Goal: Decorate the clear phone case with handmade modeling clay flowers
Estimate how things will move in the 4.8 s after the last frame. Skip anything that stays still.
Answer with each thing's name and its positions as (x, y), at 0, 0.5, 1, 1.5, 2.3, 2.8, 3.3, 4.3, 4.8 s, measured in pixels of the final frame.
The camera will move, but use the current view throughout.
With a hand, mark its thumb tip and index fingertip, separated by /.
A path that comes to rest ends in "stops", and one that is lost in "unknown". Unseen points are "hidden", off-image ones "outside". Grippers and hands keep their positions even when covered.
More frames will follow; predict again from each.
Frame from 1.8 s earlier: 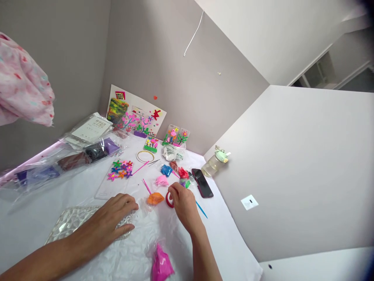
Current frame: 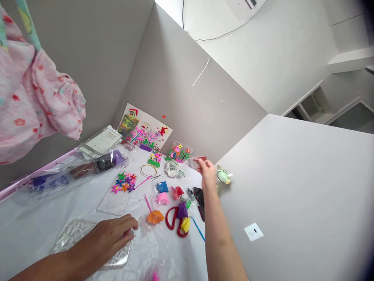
brown clay packet: (199, 163) (159, 206) (145, 219) (143, 225) (144, 222) (143, 221) (142, 223) (141, 227) (142, 230)
left hand: (132, 232)/(135, 236) (136, 213)/(138, 215) (136, 209)/(131, 220) (134, 213)/(127, 220) (133, 217)/(132, 218) (137, 218)/(132, 226) unknown
right hand: (199, 158)/(199, 161) (161, 200)/(160, 198) (147, 214)/(148, 213) (137, 221)/(145, 223) (141, 220)/(145, 220) (143, 219)/(144, 217) (178, 211)/(186, 192) (141, 220)/(142, 227) (139, 222)/(146, 225)

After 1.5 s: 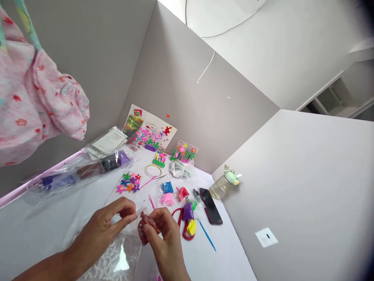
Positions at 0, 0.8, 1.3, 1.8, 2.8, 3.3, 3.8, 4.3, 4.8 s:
brown clay packet: (146, 228) (147, 224) (146, 223) (145, 225) (144, 229) (146, 233) (142, 234) (159, 238) (156, 242)
left hand: (137, 214)/(131, 221) (137, 219)/(135, 219) (141, 220)/(136, 228) unknown
right hand: (140, 223)/(149, 225) (145, 222)/(149, 222) (147, 221)/(147, 219) (183, 214)/(190, 194) (144, 222)/(145, 230) (142, 225)/(150, 228) (139, 233)/(144, 231) (166, 236)/(155, 233) (159, 219)/(152, 222)

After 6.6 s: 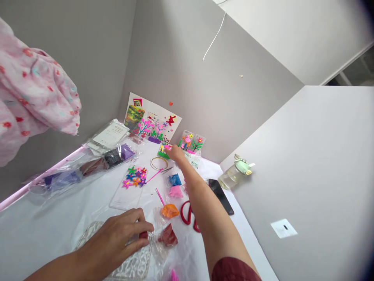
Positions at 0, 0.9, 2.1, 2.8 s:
small lump of brown clay: (143, 235) (138, 246) stops
clear panel with clay tulips and green grass: (165, 151) hidden (151, 228) (151, 232)
clear panel with clay flowers and purple base: (156, 133) (156, 133) (156, 202) (160, 210)
left hand: (144, 237)/(152, 237) (146, 206)/(149, 206) (141, 199)/(138, 198) (149, 212)/(145, 213)
right hand: (165, 149)/(169, 148) (168, 144)/(171, 144) (159, 214)/(166, 203) (158, 211)/(163, 208)

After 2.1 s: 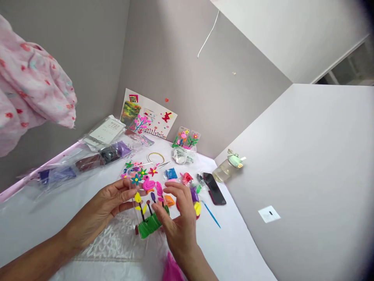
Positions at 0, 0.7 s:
clear panel with clay flowers and purple base: (152, 190) (156, 196)
left hand: (138, 188)/(136, 188) (146, 199)/(143, 201)

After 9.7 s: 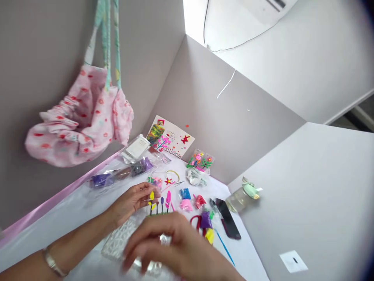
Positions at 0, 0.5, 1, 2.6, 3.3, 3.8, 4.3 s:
clear panel with clay tulips and green grass: (160, 202) (166, 205) (177, 179) (175, 176) stops

